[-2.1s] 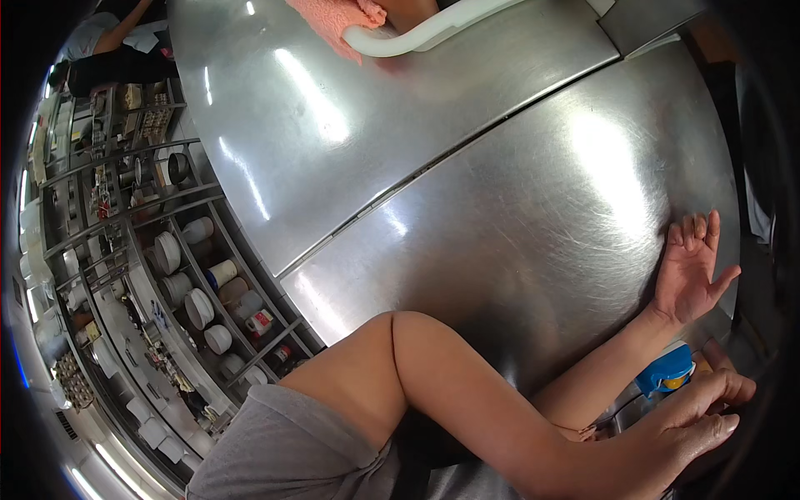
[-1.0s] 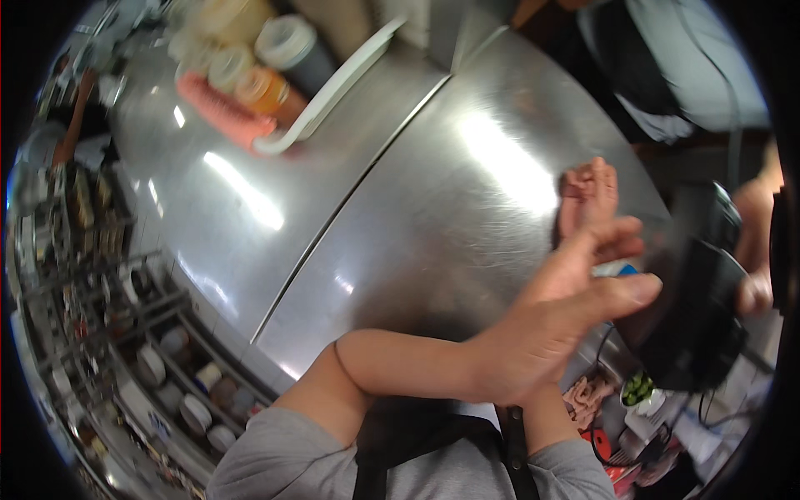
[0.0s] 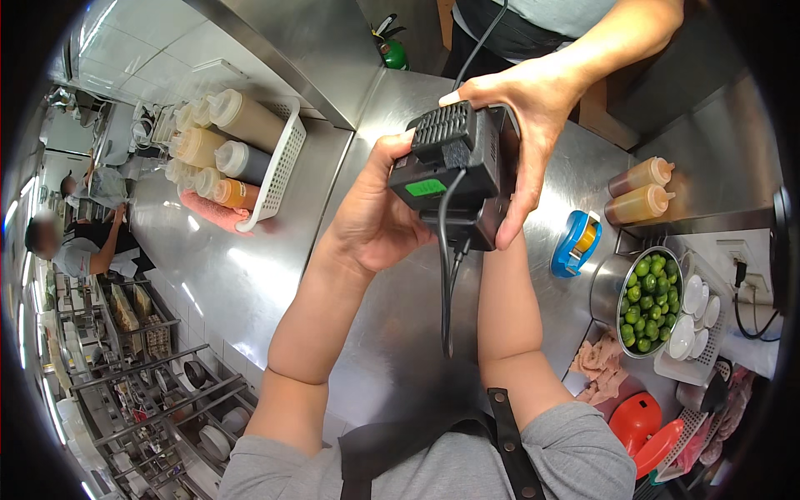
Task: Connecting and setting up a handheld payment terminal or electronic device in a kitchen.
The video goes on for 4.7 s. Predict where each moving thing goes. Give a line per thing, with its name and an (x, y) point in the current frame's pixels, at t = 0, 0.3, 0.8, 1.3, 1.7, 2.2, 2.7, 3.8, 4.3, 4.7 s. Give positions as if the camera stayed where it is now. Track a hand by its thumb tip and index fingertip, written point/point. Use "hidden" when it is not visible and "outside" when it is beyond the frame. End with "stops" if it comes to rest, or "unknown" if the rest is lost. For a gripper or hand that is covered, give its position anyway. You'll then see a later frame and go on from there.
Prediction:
black electronic device with attached power bank: (456, 169) (451, 153) (449, 138) (434, 152) (433, 153) (435, 163) stops
long black USB cable: (475, 52) (469, 40) (458, 26) (410, 77) (419, 86) (437, 104) (436, 114) (455, 142) (458, 148) (445, 121)
left hand: (393, 130)/(447, 150) (398, 126)/(446, 142) (383, 115)/(442, 125) (416, 162)/(428, 132) (421, 177)/(415, 127) (406, 201)/(420, 134) (404, 207)/(416, 134) stops
right hand: (523, 124)/(507, 120) (510, 111)/(490, 103) (500, 130)/(476, 117) (503, 127)/(471, 121) (453, 174)/(444, 128) (453, 206)/(452, 129) stops

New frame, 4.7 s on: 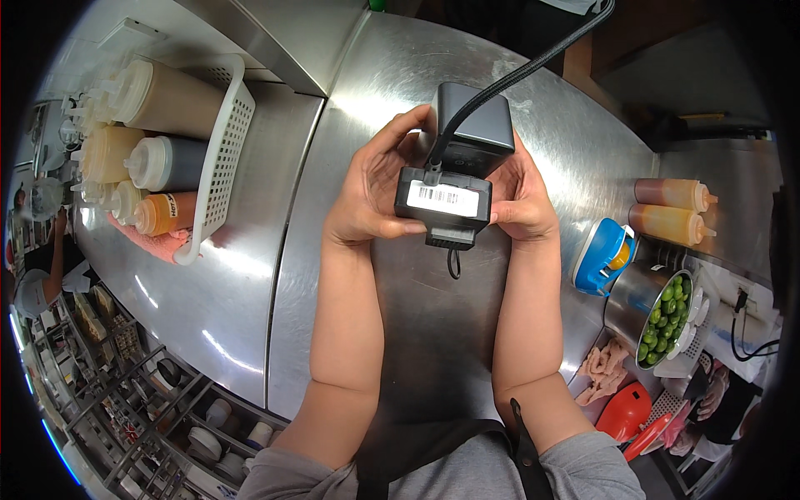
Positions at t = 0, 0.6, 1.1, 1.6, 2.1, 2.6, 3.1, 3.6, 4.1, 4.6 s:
black electronic device with attached power bank: (456, 166) (452, 170) (377, 171) (390, 151) (395, 125) (392, 121) (392, 120) (395, 122) (407, 125) (419, 148)
long black USB cable: (481, 97) (453, 74) (358, 54) (363, 51) (365, 54) (367, 57) (370, 55) (371, 50) (359, 57) (388, 49)
left hand: (419, 233)/(428, 108) (412, 209)/(440, 122) (327, 144)/(433, 112) (332, 137)/(413, 100) (308, 150)/(386, 97) (316, 135)/(395, 90) (313, 141)/(382, 94) (316, 141)/(389, 98) (338, 142)/(393, 110) (381, 171)/(426, 118)
right hand: (484, 227)/(478, 114) (485, 221)/(480, 110) (578, 158)/(477, 106) (570, 155)/(480, 106) (572, 145)/(480, 104) unknown

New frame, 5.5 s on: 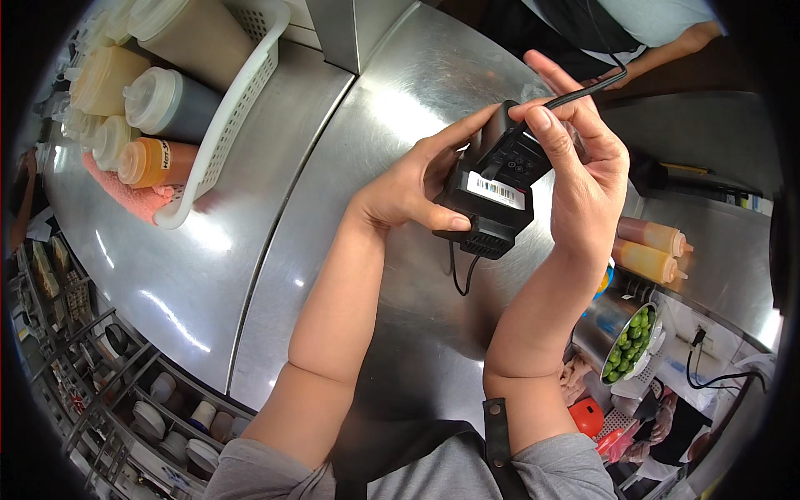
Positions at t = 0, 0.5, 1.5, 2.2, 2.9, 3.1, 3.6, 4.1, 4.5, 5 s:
black electronic device with attached power bank: (495, 181) (497, 178) (497, 171) (500, 178) (502, 179) (504, 180) (504, 179) (512, 183) (483, 161) (447, 173)
long black USB cable: (569, 97) (576, 103) (592, 101) (589, 100) (590, 105) (593, 108) (570, 97) (608, 89) (607, 99) (579, 153)
left hand: (467, 231)/(494, 110) (471, 226)/(490, 103) (477, 197)/(487, 101) (493, 194)/(496, 114) (494, 198)/(498, 116) (494, 199)/(498, 117) (496, 195)/(495, 113) (505, 207)/(498, 117) (469, 182)/(486, 107) (363, 180)/(477, 92)
right hand: (522, 121)/(523, 108) (534, 110)/(536, 117) (569, 98)/(556, 113) (577, 95)/(558, 113) (579, 99)/(559, 115) (582, 101)/(562, 116) (527, 127)/(536, 141) (586, 98)/(565, 119) (603, 109)/(579, 101) (548, 163)/(548, 150)

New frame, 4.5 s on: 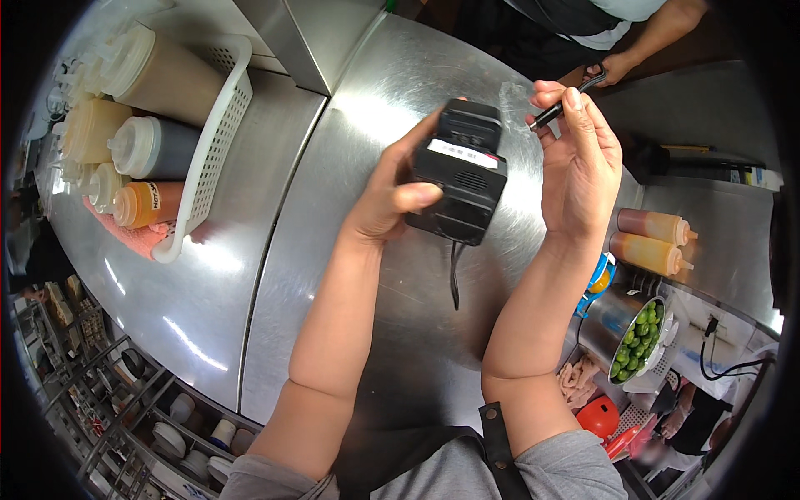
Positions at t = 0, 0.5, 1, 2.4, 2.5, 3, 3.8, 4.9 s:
black electronic device with attached power bank: (459, 170) (413, 190) (377, 126) stops
long black USB cable: (584, 86) (567, 148) (555, 152) (549, 175) (548, 175) (545, 176) (546, 176) hidden
left hand: (441, 195)/(460, 112) (322, 210)/(442, 99) (298, 150)/(384, 88) (304, 155)/(364, 85) (302, 145)/(366, 85) (317, 138)/(369, 84) (313, 139)/(364, 85) (306, 148)/(367, 84)
right hand: (581, 98)/(553, 92) (534, 163)/(533, 148) (514, 162)/(521, 151) (490, 177)/(510, 174) (487, 178)/(506, 174) stops

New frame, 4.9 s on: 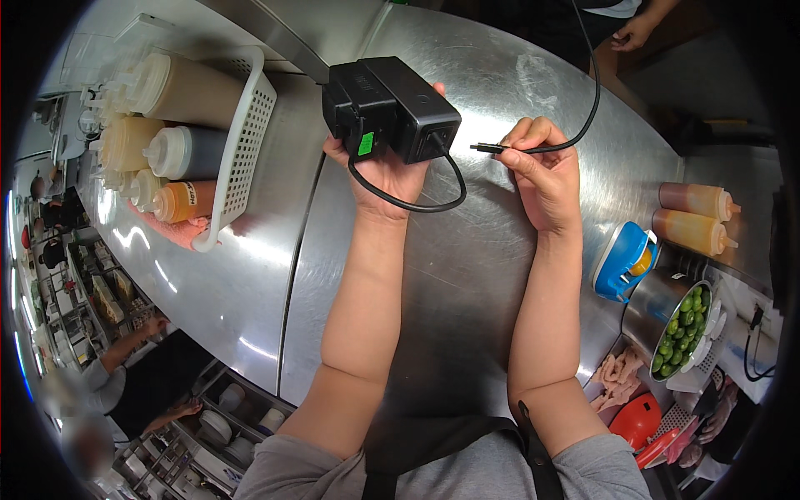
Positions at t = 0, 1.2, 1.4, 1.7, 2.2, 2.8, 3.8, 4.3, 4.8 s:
black electronic device with attached power bank: (390, 110) (389, 110) (390, 110) (389, 110) (386, 109) (355, 108) (384, 104) (399, 105) (407, 104)
long black USB cable: hidden (565, 145) (565, 146) (565, 146) (562, 146) (534, 148) (532, 163) (533, 144) (548, 130)
left hand: (320, 139)/(376, 74) (324, 136)/(377, 76) (325, 137)/(376, 75) (326, 136)/(376, 76) (326, 135)/(373, 76) (317, 118)/(362, 76) (337, 127)/(375, 74) (348, 148)/(386, 88) (376, 137)/(401, 85)

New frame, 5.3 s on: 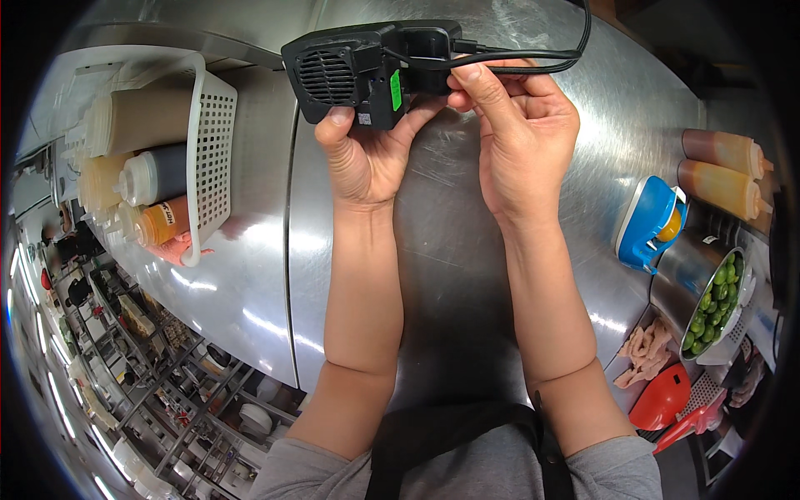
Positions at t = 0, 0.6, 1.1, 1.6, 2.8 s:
long black USB cable: (531, 70) (534, 72) (535, 67) (511, 51) hidden
left hand: (343, 108)/(373, 50) (377, 103)/(383, 57) (385, 103)/(387, 57) (359, 106)/(357, 55) unknown
right hand: (462, 61)/(469, 54) (471, 67)/(474, 59) (480, 68)/(481, 54) (426, 111)/(441, 92) (427, 112)/(437, 111)

